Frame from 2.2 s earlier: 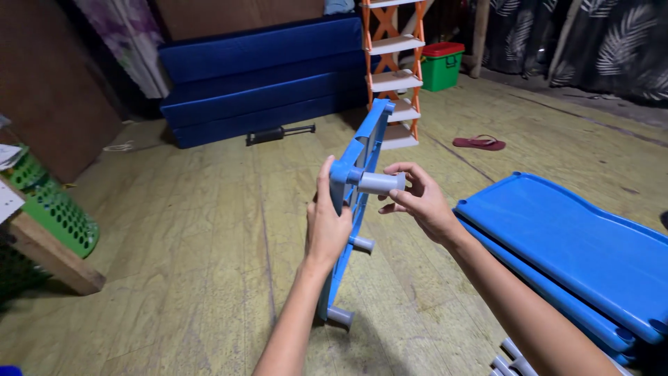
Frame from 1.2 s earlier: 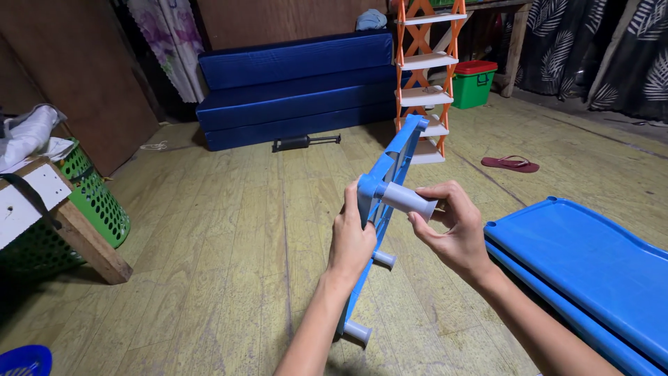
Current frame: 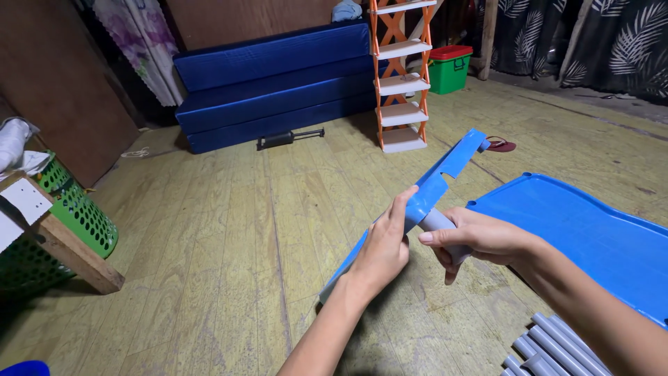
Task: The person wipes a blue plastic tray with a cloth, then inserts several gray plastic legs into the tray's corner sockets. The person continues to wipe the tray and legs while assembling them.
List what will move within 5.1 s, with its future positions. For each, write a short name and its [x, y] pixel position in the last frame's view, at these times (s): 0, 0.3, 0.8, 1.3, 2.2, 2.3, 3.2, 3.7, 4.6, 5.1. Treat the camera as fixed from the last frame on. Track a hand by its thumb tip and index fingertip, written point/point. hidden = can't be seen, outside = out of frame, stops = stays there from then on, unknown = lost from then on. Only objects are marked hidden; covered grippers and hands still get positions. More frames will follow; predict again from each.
blue plastic tray: [402, 214] [403, 215] [412, 214] [411, 214] [427, 231] [422, 224] [381, 194] [366, 198] [331, 237] [333, 236]
gray plastic leg with pink stain: [444, 232] [422, 235] [410, 247] [407, 250] [488, 261] [486, 256] [394, 213] [377, 227] [358, 340] [327, 350]
gray plastic leg: [539, 366] [539, 366] [539, 366] [539, 366] [539, 366] [519, 337] [431, 205] [401, 179] [344, 279] [329, 305]
left hand: [397, 234]/[413, 188] [385, 234]/[400, 189] [371, 245]/[397, 198] [378, 245]/[388, 198] [431, 244]/[450, 210] [429, 238]/[446, 205] [356, 210]/[354, 162] [351, 238]/[352, 184] [322, 218]/[290, 185] [328, 231]/[314, 195]
right hand: [425, 235]/[439, 249] [402, 247]/[415, 249] [392, 261]/[400, 262] [385, 249]/[392, 263] outside/[522, 361] outside [442, 189]/[434, 187] [389, 141]/[390, 148] [308, 285]/[324, 273] [303, 295]/[320, 277]

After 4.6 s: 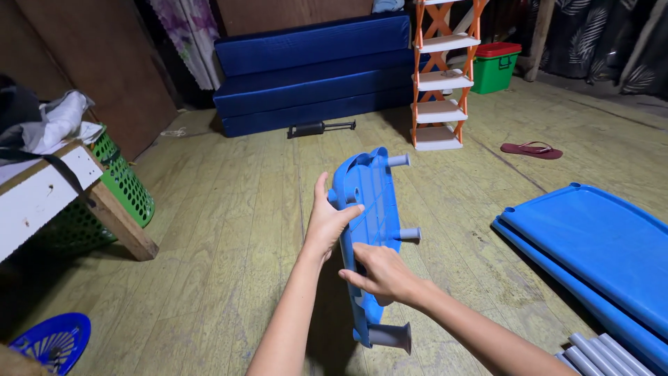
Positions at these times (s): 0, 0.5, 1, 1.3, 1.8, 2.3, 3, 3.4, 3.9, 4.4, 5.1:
blue plastic tray: [369, 230] [371, 229] [361, 241] [362, 244] [360, 246] [362, 248] [366, 247] [376, 244] [383, 240] [415, 229] [397, 284]
gray plastic leg with pink stain: [390, 336] [357, 341] [368, 349] [367, 343] [384, 338] [384, 343] [376, 347] [369, 352] [353, 342] [337, 319] hidden
gray plastic leg: [394, 270] [369, 297] [371, 244] [342, 215] [329, 211] [347, 212] [359, 213] [385, 220] [393, 224] [406, 283] outside
left hand: [362, 210]/[331, 174] [367, 224]/[355, 187] [348, 214]/[341, 192] [349, 210]/[340, 192] [344, 208]/[331, 187] [346, 208]/[334, 191] [347, 221]/[337, 195] [365, 226]/[356, 197] [368, 234]/[367, 208] [366, 269]/[381, 240] [341, 348]/[358, 339]
right hand: [343, 275]/[359, 265] [337, 285]/[354, 269] [363, 204]/[372, 205] [370, 184]/[374, 172] [357, 182]/[374, 179] [365, 180]/[376, 182] [368, 221]/[365, 194] [381, 219]/[388, 206] [382, 240]/[397, 225] [416, 262]/[392, 266] [442, 325]/[444, 341]

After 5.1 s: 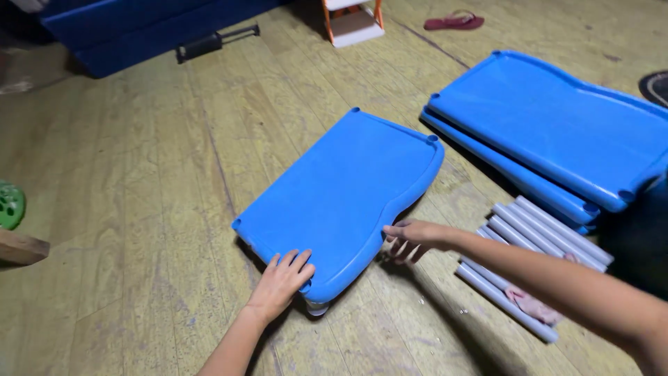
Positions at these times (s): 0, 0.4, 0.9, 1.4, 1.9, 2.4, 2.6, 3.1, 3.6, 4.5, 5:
blue plastic tray: [336, 204] [340, 206] [343, 203] [340, 188] [314, 205] [321, 186] [315, 190] [290, 160] [314, 161] [297, 168] [326, 158]
gray plastic leg with pink stain: hidden hidden hidden hidden [357, 326] [320, 317] [322, 314] [403, 232] [441, 251] [420, 215] [459, 160]
gray plastic leg: [316, 308] hidden hidden hidden [270, 272] [272, 275] [271, 269] [262, 218] [268, 224] [282, 187] [294, 173]
pale pink cloth: [532, 304] [532, 304] [544, 280] [504, 219] [397, 140] [298, 169] [309, 156] [267, 216] [188, 223] [242, 213] [231, 217]
left hand: [291, 284]/[307, 270] [299, 292]/[316, 276] [367, 294]/[367, 249] [342, 255]/[347, 214] [259, 204]/[270, 191] [274, 203]/[274, 182] [271, 188]/[263, 182] [205, 165]/[229, 172] [206, 151]/[238, 167] [211, 152]/[235, 161] [231, 162]/[250, 164]
right hand: [386, 229]/[391, 242] [526, 285]/[507, 257] [542, 271]/[527, 263] [517, 175]/[516, 183] [426, 71]/[411, 88] [292, 135]/[290, 133] [323, 112]/[305, 123] [274, 268]/[258, 236] [230, 281]/[229, 223] [271, 245]/[260, 233] [262, 186]/[276, 187]

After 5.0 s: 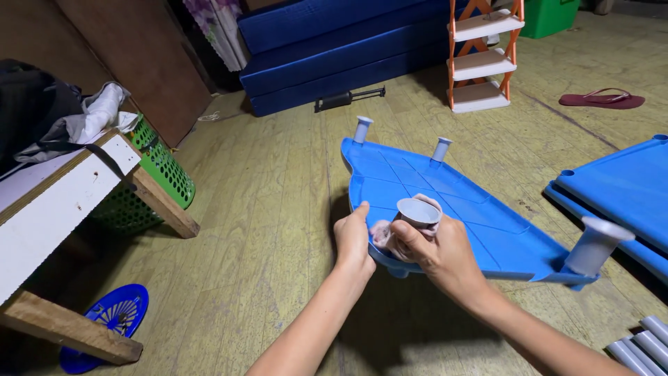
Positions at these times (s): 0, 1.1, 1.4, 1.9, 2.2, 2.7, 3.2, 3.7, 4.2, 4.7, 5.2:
blue plastic tray: [444, 214] [425, 198] [455, 227] [454, 231] [463, 229] [478, 206] [470, 180] [406, 200] [410, 190] [443, 208] [443, 204]
gray plastic leg with pink stain: [596, 247] [548, 313] hidden hidden hidden [510, 356] [430, 303] [523, 202] [498, 171] [546, 192] [532, 188]
gray plastic leg: [415, 219] [427, 259] [410, 289] [404, 306] [404, 298] [418, 315] [421, 314] [575, 295] [503, 274] [523, 283] [547, 295]
pale pink cloth: [395, 235] [401, 261] [417, 216] [440, 179] [440, 189] [465, 153] [515, 122] [415, 236] [379, 267] [393, 187] [407, 172]
left hand: [362, 199]/[376, 204] [377, 192]/[386, 199] [391, 204]/[402, 211] [402, 219]/[410, 216] [393, 211]/[405, 211] [419, 227]/[415, 205] [447, 261]/[421, 216] [282, 156]/[324, 158] [352, 184]/[355, 160] [371, 187]/[385, 167] [381, 183]/[393, 162]
right hand: [396, 223]/[402, 227] [412, 282]/[394, 253] [428, 237]/[421, 230] [420, 192]/[424, 172] [438, 214]/[429, 197] [458, 162]/[454, 153] [476, 136]/[501, 120] [405, 254]/[391, 235] [385, 269]/[371, 254] [375, 212]/[369, 180] [391, 196]/[392, 167]

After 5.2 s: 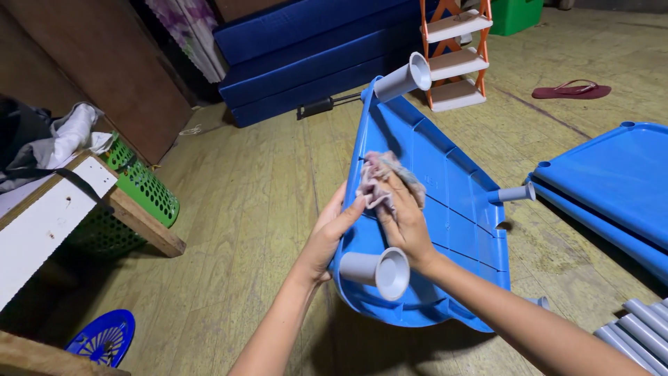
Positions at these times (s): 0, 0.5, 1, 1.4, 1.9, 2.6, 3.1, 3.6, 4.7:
blue plastic tray: [426, 214] [417, 224] [425, 225] [437, 238] [440, 245] [440, 237] [443, 232] [448, 263] [444, 249]
gray plastic leg with pink stain: [515, 193] [483, 204] [491, 214] [521, 206] [531, 205] [541, 192] [548, 188] [558, 187] [559, 177]
gray plastic leg: [538, 305] [522, 306] [554, 311] [570, 323] [588, 326] [581, 318] [576, 312] [598, 321] [592, 305]
pale pink cloth: [388, 182] [374, 257] [383, 235] [360, 247] [425, 178] [391, 145] [399, 166] [423, 175] [477, 191]
left hand: [361, 197]/[373, 173] [354, 182]/[365, 177] [357, 183]/[365, 182] [359, 193]/[365, 184] [368, 196]/[376, 178] [382, 205]/[380, 172] [367, 193]/[376, 175] [374, 192]/[371, 163] [371, 197]/[363, 162]
right hand: [375, 207]/[373, 178] [369, 268]/[367, 239] [372, 246]/[384, 227] [375, 291]/[369, 267] [410, 187]/[407, 168] [372, 160]/[374, 131] [385, 198]/[379, 172] [412, 177]/[414, 163] [467, 203]/[469, 187]

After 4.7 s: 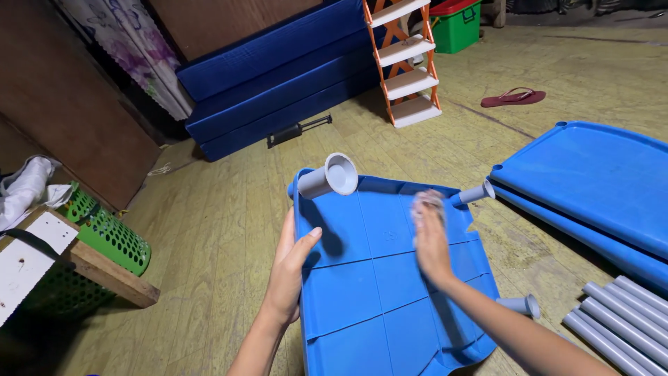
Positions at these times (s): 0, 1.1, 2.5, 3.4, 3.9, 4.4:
blue plastic tray: [391, 272] [394, 260] [386, 241] [394, 250] [381, 259] [395, 249]
gray plastic leg with pink stain: [476, 193] [534, 189] [407, 89] [434, 103] [448, 94] [436, 105]
gray plastic leg: [519, 306] [494, 294] [438, 154] [461, 182] [445, 176] [439, 184]
pale pink cloth: [428, 207] [461, 197] [399, 164] [398, 172] [412, 153] [415, 160]
left hand: [317, 232]/[310, 197] [333, 262]/[326, 201] [354, 289]/[344, 219] [355, 289]/[356, 220] [362, 285]/[361, 211] [400, 288]/[374, 223]
right hand: [420, 220]/[421, 204] [494, 162]/[479, 177] [391, 178]/[392, 166] [379, 200]/[383, 177] [377, 180]/[398, 157] [385, 186]/[405, 160]

